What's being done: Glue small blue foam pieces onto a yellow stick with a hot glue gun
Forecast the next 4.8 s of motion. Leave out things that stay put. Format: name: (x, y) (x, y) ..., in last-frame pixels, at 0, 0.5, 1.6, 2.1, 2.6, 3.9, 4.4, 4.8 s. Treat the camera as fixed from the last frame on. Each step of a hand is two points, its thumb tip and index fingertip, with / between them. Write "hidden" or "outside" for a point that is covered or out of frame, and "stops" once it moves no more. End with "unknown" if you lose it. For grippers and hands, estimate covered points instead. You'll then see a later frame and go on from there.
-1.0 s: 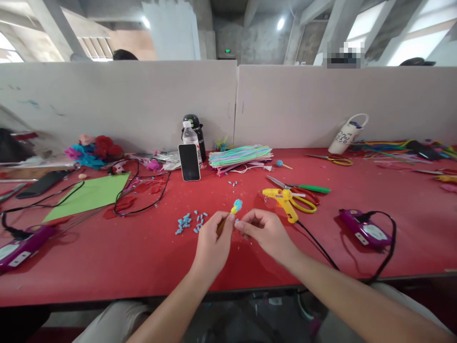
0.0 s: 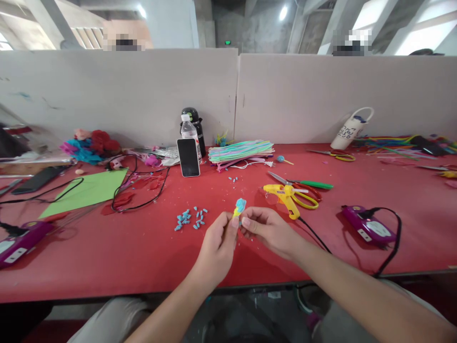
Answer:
yellow stick with blue foam head: (236, 212) (238, 211) (239, 215) (239, 217) (236, 226) (239, 225) (238, 224) (243, 229)
left hand: (238, 219)/(239, 234) (237, 218)/(236, 232) (236, 222)/(236, 233) (235, 225)/(236, 234) (235, 230)/(231, 241) (236, 229)/(236, 239) (233, 227)/(233, 238) (235, 228)/(239, 230)
right hand: (241, 221)/(243, 227) (244, 219)/(245, 223) (249, 212)/(249, 217) (254, 216)/(250, 218) (253, 220)/(247, 222) (250, 224)/(244, 217) (252, 220)/(245, 209) (261, 223)/(261, 231)

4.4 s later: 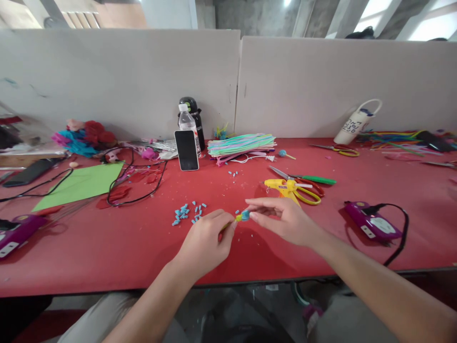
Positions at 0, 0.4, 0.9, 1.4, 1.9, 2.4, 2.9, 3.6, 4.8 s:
yellow stick with blue foam head: (238, 219) (242, 224) (237, 230) stops
smartphone in a light case: (187, 151) (187, 151) (187, 151) (182, 146) (191, 157) (210, 165) (220, 165) (212, 158) (220, 164)
left hand: (232, 223)/(233, 233) (235, 224)/(239, 225) (212, 191)/(211, 183) (196, 151)/(177, 149) (200, 152)/(192, 157) (203, 154)/(209, 163) (209, 157)/(217, 154) (205, 164)/(206, 153) (212, 171)/(212, 153)
right hand: (252, 216)/(245, 204) (262, 219)/(262, 226) (275, 230)/(284, 241) (275, 233)/(289, 250) (217, 162)/(214, 158) (215, 171)/(210, 163) (233, 162)/(223, 172) (220, 174)/(221, 158) (227, 170)/(226, 162)

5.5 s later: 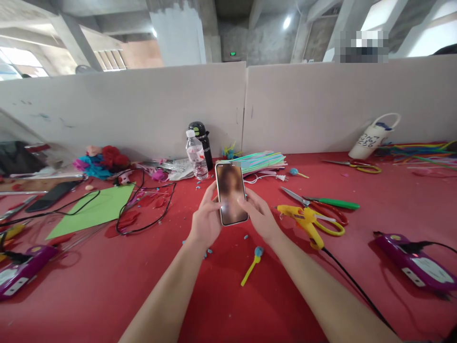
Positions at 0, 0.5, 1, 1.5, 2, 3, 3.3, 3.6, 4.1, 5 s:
left hand: (223, 203)/(220, 178) (222, 202)/(221, 182) (222, 204)/(222, 181) (223, 209)/(221, 181) (232, 205)/(222, 180) (223, 208)/(221, 182) (226, 211)/(223, 181) (229, 213)/(226, 181) (226, 213)/(224, 180) (225, 212)/(226, 179)
right hand: (239, 197)/(232, 186) (239, 211)/(234, 188) (229, 225)/(234, 187) (232, 224)/(236, 188) (234, 222)/(239, 186) (241, 213)/(236, 188) (241, 205)/(236, 189) (244, 203)/(238, 188) (243, 209)/(238, 187) (235, 211)/(235, 188)

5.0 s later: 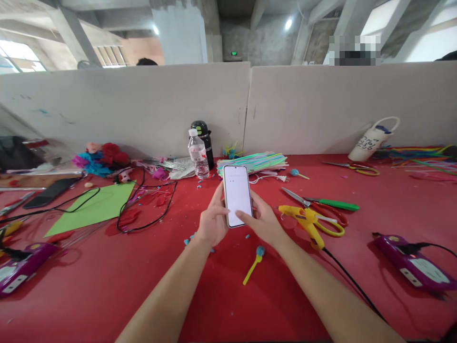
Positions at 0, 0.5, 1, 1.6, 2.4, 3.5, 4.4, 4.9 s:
left hand: (229, 211)/(230, 179) (229, 212)/(230, 177) (224, 196)/(229, 183) (226, 194)/(232, 189) (223, 192)/(233, 188) (229, 196)/(239, 189) (226, 196)/(235, 184) (226, 196)/(234, 185)
right hand: (238, 211)/(238, 188) (235, 213)/(238, 188) (238, 214)/(237, 188) (238, 218)/(237, 190) (240, 221)/(238, 190) (240, 211)/(239, 194) (244, 212)/(239, 191) (244, 213)/(238, 191)

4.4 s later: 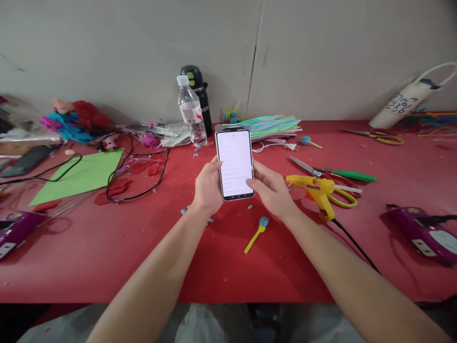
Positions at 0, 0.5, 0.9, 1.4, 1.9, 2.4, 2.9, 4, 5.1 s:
left hand: (224, 161)/(235, 148) (224, 161)/(234, 149) (224, 162)/(235, 149) (225, 162)/(234, 149) (224, 162)/(234, 149) (223, 163)/(233, 150) (221, 161)/(230, 149) (225, 176)/(229, 150) (225, 175)/(231, 150)
right hand: (246, 181)/(240, 155) (246, 181)/(239, 155) (245, 181)/(238, 155) (246, 181)/(238, 155) (245, 183)/(238, 156) (247, 186)/(238, 155) (243, 199)/(238, 155) stops

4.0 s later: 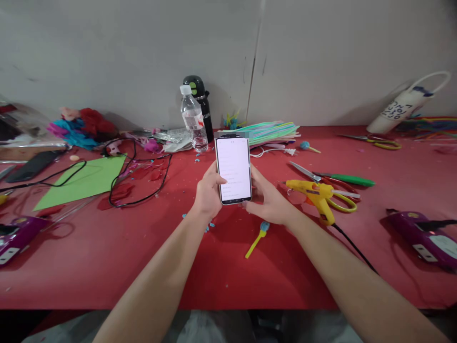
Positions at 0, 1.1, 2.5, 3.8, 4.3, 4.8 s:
left hand: (227, 181)/(231, 155) (227, 179)/(232, 155) (235, 169)/(234, 159) (220, 158)/(234, 152) stops

